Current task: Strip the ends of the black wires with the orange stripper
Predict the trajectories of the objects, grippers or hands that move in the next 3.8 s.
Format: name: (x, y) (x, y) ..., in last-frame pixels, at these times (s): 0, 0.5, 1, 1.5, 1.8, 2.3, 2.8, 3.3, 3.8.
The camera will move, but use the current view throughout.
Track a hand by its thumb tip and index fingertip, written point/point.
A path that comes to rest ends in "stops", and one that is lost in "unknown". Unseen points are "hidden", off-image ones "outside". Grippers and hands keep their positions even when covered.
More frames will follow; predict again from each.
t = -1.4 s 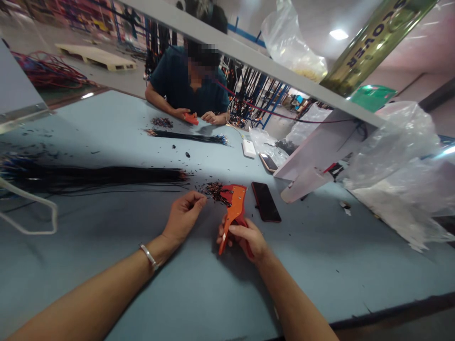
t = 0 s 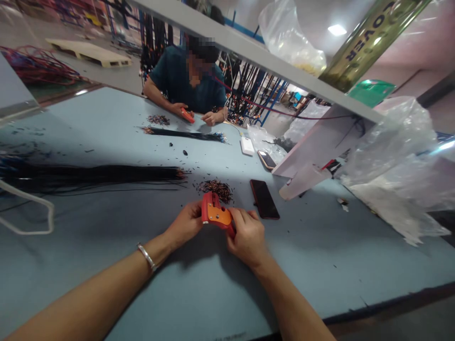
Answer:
orange wire stripper: (220, 215) (221, 214) (221, 212) (243, 201) (240, 206) (235, 209) (229, 213) stops
thin black wire: (200, 209) (203, 210) (204, 210) (208, 199) stops
left hand: (219, 217)/(222, 215) (220, 218)/(216, 221) (223, 212)/(213, 222) (211, 201)/(209, 207) (209, 198)/(208, 204) (210, 199)/(213, 202) (204, 199)/(208, 204) (208, 200)/(212, 203) (204, 200)/(207, 201)
right hand: (230, 227)/(227, 212) (230, 225)/(228, 218) (229, 222)/(230, 221) (234, 216)/(235, 216) (240, 217)/(230, 215) (239, 228)/(223, 223) (229, 237)/(219, 232) stops

